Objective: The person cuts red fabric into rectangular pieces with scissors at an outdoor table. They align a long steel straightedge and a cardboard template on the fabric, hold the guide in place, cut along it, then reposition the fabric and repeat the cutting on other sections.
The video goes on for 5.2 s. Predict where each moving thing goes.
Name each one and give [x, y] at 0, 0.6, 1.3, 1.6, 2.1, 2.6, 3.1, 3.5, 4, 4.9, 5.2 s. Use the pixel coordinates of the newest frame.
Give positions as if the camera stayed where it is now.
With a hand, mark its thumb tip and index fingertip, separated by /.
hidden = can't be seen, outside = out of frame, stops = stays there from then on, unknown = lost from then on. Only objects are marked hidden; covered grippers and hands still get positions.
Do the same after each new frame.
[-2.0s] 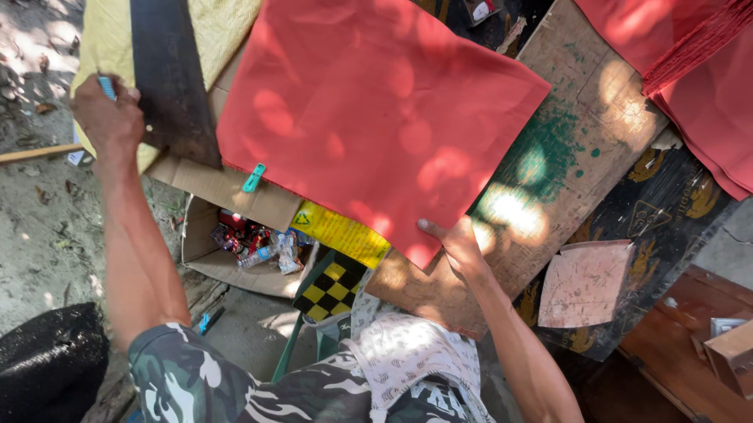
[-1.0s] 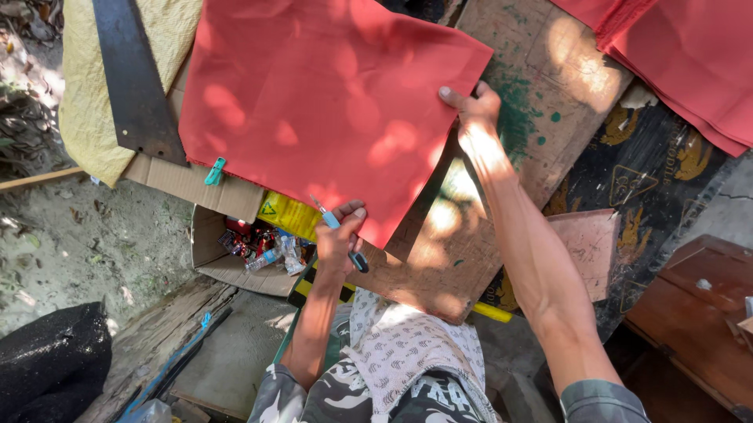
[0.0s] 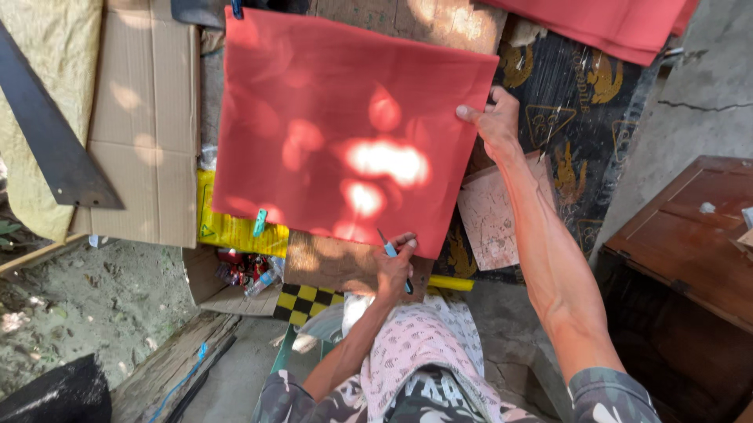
blue-handled knife: [392, 254] [394, 254] [389, 248] [381, 247] [406, 238] [412, 253] [414, 233] [395, 160] [337, 103] [342, 100] [337, 95]
square cardboard template: [497, 214] [497, 214] [505, 208] [505, 208] [505, 205] [505, 205] [501, 205] [498, 197] [413, 112] [413, 110] [419, 111]
left hand: [411, 240]/[411, 235] [417, 244]/[414, 238] [408, 245]/[414, 239] [407, 248]/[403, 241] [415, 235]/[418, 231] [417, 253]/[420, 242] [418, 238]/[420, 228] [416, 163]/[418, 150] [369, 108]/[362, 106] [368, 106]/[357, 112] [346, 100]/[335, 102]
right hand: [455, 105]/[464, 84] [453, 101]/[465, 79] [500, 227]/[556, 205] [525, 216]/[557, 210] [435, 259]/[436, 249] [444, 253]/[441, 239] [527, 226]/[550, 223] [550, 189]/[565, 165] [466, 115]/[482, 98] [463, 118]/[479, 106] [472, 117]/[478, 108]

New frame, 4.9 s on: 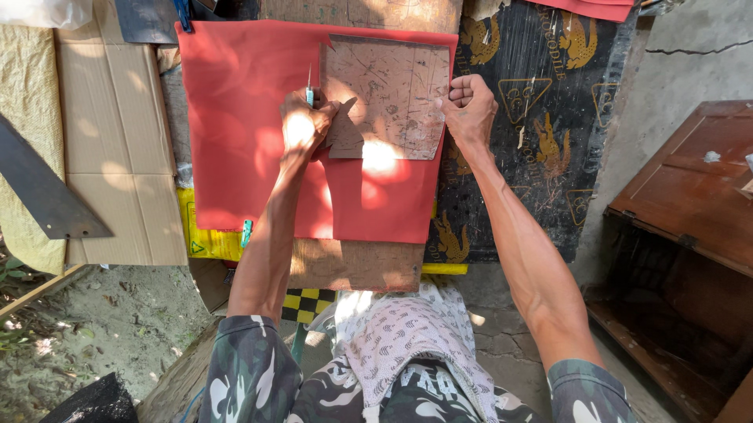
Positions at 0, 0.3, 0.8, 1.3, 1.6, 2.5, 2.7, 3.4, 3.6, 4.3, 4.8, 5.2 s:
blue-handled knife: [309, 99] [304, 94] [73, 219] [53, 222] [19, 251] [277, 318] [286, 293] [311, 260] [315, 252] [319, 244] [302, 261] [326, 125]
square cardboard template: [385, 99] [391, 99] [406, 92] [409, 94] [407, 89] [396, 73] [396, 73] [394, 86] [395, 87] [397, 89] [401, 88] [393, 93]
dark steel saw blade straightedge: [35, 180] [35, 180] [14, 155] [22, 150] [10, 177] [312, 246] [319, 211] [336, 182] [340, 181] [345, 175] [336, 122] [336, 122]
left hand: [337, 102]/[327, 109] [313, 98]/[303, 101] [103, 197]/[56, 217] [97, 205]/[52, 229] [56, 232]/[42, 237] [297, 310]/[300, 307] [306, 285]/[308, 285] [325, 250]/[327, 254] [329, 241]/[329, 245] [334, 234]/[330, 239] [316, 248]/[317, 261] [341, 126]/[328, 122]
right hand: [437, 100]/[452, 86] [446, 98]/[451, 88] [430, 121]/[441, 98] [424, 131]/[425, 88] [409, 136]/[411, 87] [403, 127]/[403, 85] [400, 128]/[399, 85] [403, 144]/[394, 90] [400, 141]/[393, 89] [380, 149]/[372, 83] [379, 157]/[376, 85] [413, 93]/[417, 66]

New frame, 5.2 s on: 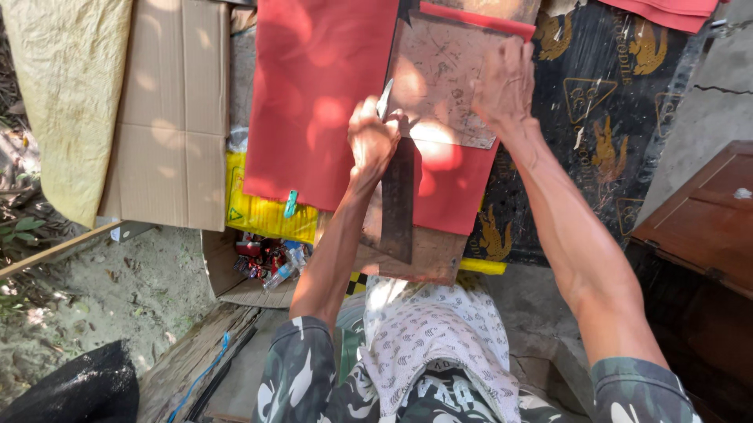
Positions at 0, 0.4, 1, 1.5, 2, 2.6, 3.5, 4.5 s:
blue-handled knife: [382, 106] [382, 105] [318, 135] [335, 164] [341, 164] [337, 162] [358, 165] [362, 165]
square cardboard template: [453, 82] [448, 83] [427, 147] [404, 172] [409, 173] [407, 171] [421, 172] [427, 171]
left hand: [397, 108]/[384, 104] [400, 108]/[378, 91] [344, 132]/[349, 119] [360, 167]/[357, 168] [364, 167]/[359, 167] [363, 165]/[357, 165] [380, 166]/[373, 177] [379, 166]/[372, 179]
right hand: [471, 85]/[481, 57] [473, 73]/[492, 22] [484, 87]/[487, 70] [488, 163]/[487, 160] [462, 233]/[463, 228] [455, 226]/[461, 225] [467, 212]/[477, 212] [466, 200]/[481, 189]

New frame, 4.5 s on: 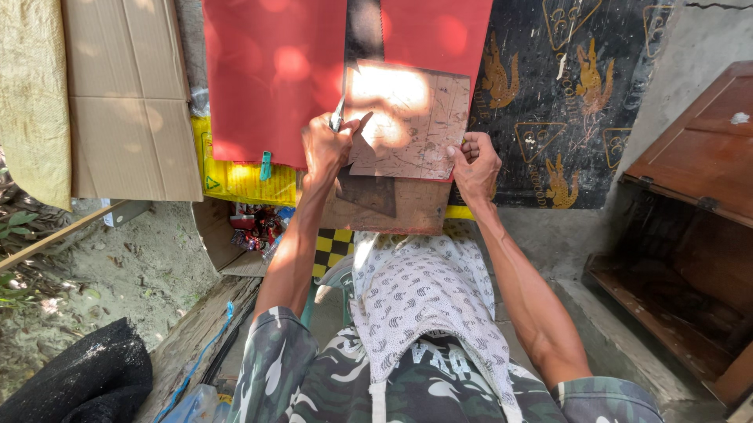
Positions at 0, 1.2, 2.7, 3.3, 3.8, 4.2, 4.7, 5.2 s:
blue-handled knife: [337, 120] [345, 195] [334, 195] [348, 132] [329, 92] outside outside outside
square cardboard template: [406, 121] [407, 119] [408, 120] [402, 124] [411, 92] [415, 17] [420, 12] [420, 12]
dark steel saw blade straightedge: [365, 47] [368, 194] [359, 195] [364, 35] stops
left hand: [355, 120]/[349, 134] [356, 191]/[341, 190] [347, 188]/[344, 192] [363, 132]/[350, 136] [357, 82]/[347, 80] outside/[362, 0] outside/[356, 5] outside/[343, 5]
right hand: [449, 148]/[464, 135] [418, 135]/[406, 89] [411, 144]/[405, 82] [426, 117]/[435, 65] [445, 54]/[446, 36] [490, 6]/outside [474, 16]/[487, 1] [475, 14]/[487, 2]

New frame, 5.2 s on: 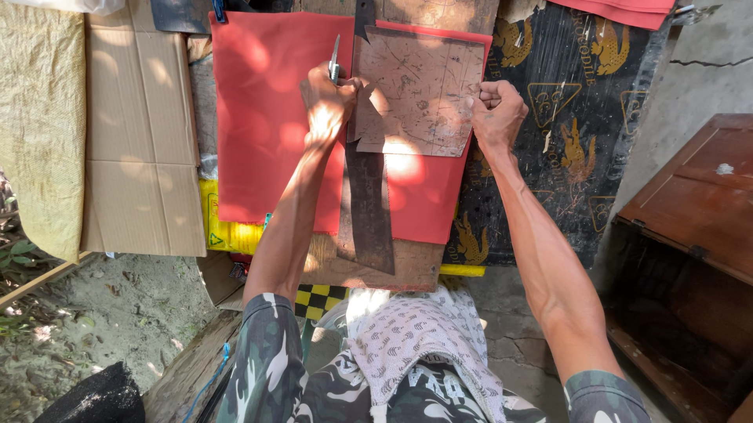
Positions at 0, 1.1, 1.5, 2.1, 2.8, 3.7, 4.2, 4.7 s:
blue-handled knife: [334, 71] [347, 110] [268, 118] outside outside outside outside outside
square cardboard template: [416, 93] [462, 128] [496, 142] [519, 138] stops
left hand: [358, 76]/[346, 82] [369, 100]/[357, 91] [274, 120]/[268, 104] outside outside outside stops
right hand: [467, 91]/[478, 82] [491, 121]/[529, 90] [540, 137]/[555, 118] outside outside outside stops

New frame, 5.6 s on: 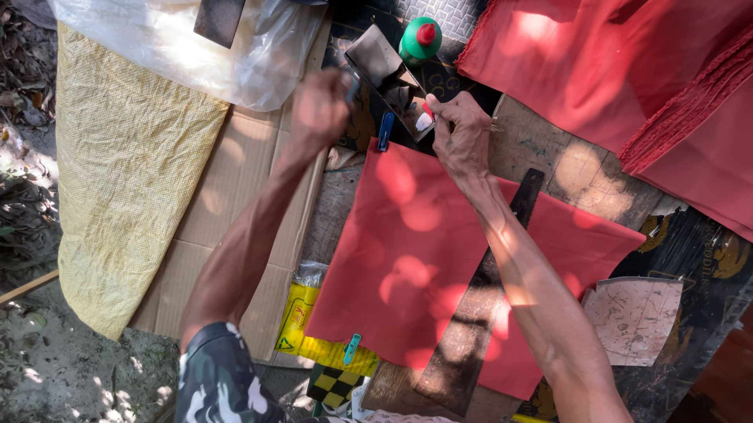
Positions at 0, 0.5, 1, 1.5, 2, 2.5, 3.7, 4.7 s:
blue-handled knife: [351, 85] [356, 89] [358, 70] [351, 182] [480, 215] [490, 195] [492, 190] [481, 212]
dark steel saw blade straightedge: [478, 303] [478, 303] [478, 303] [478, 303] [475, 290] [469, 287] stops
left hand: [347, 73]/[351, 97] [357, 79]/[359, 97] [351, 83]/[350, 89] [355, 158]/[364, 161] [484, 220]/[485, 210] [494, 193]/[491, 182] [496, 192]/[493, 193] [480, 222]/[483, 218]
right hand: [430, 103]/[429, 102] [430, 104]/[427, 102] [430, 103]/[428, 102] [468, 128]/[467, 105] [476, 268]/[518, 194] [472, 266]/[505, 188] [473, 269]/[500, 187] [480, 259]/[500, 185]

